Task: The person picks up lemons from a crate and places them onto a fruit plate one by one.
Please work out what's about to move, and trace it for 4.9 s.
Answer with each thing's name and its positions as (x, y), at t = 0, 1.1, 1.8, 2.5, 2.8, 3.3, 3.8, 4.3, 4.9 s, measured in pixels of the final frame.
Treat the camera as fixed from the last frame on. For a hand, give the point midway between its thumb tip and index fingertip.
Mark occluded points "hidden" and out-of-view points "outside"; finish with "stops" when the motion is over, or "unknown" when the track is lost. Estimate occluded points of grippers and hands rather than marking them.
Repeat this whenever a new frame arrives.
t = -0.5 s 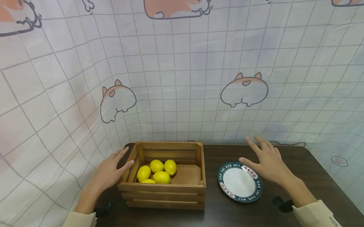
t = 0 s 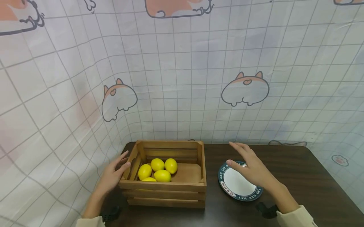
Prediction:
right hand: (226, 150) (196, 147) (180, 141) (172, 136) (168, 137) (161, 139) (158, 142) (155, 146) (153, 157)

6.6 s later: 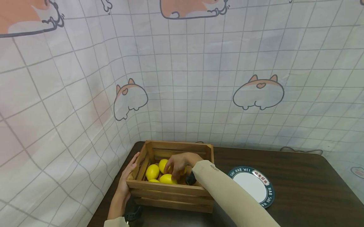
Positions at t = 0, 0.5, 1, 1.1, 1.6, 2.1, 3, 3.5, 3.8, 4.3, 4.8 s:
yellow lemon: (168, 180) (167, 182) (167, 183) (167, 183) hidden hidden (158, 169) (159, 161) (162, 156) (165, 155) (170, 155)
right hand: (168, 173) (168, 179) (166, 181) (166, 182) (166, 184) (169, 184) (158, 166) (158, 159) (160, 156) (162, 153) (167, 153)

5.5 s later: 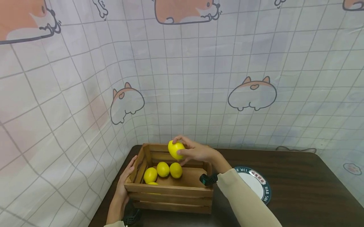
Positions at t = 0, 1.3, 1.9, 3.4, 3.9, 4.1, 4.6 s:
yellow lemon: (176, 149) (206, 153) (219, 159) (233, 167) (237, 171) (238, 172) (240, 175)
right hand: (174, 147) (205, 149) (218, 154) (230, 163) (233, 166) (234, 168) (236, 170)

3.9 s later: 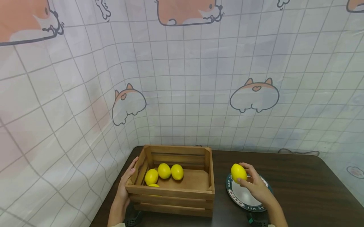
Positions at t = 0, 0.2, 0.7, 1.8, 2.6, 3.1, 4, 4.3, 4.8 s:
yellow lemon: (239, 173) (240, 175) (242, 177) (243, 178) (242, 178) (240, 178) (235, 181) stops

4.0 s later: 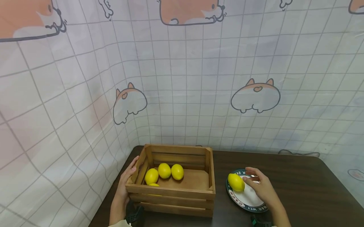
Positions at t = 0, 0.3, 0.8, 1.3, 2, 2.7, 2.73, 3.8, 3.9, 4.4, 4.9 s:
right hand: (241, 170) (241, 166) (235, 164) (225, 164) (205, 165) (184, 145) (183, 144) (173, 145) (172, 145) (170, 156) (173, 162)

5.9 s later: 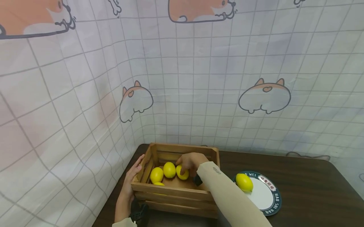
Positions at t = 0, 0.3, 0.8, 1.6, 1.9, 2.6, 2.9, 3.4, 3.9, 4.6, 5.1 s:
yellow lemon: (183, 172) (183, 173) (182, 173) (176, 164) (176, 163) (176, 160) (177, 160) (179, 158) (186, 158) (197, 159) (207, 159)
right hand: (178, 167) (178, 169) (178, 170) (173, 162) (173, 160) (172, 157) (172, 157) (175, 153) (182, 154) (193, 153) (203, 153)

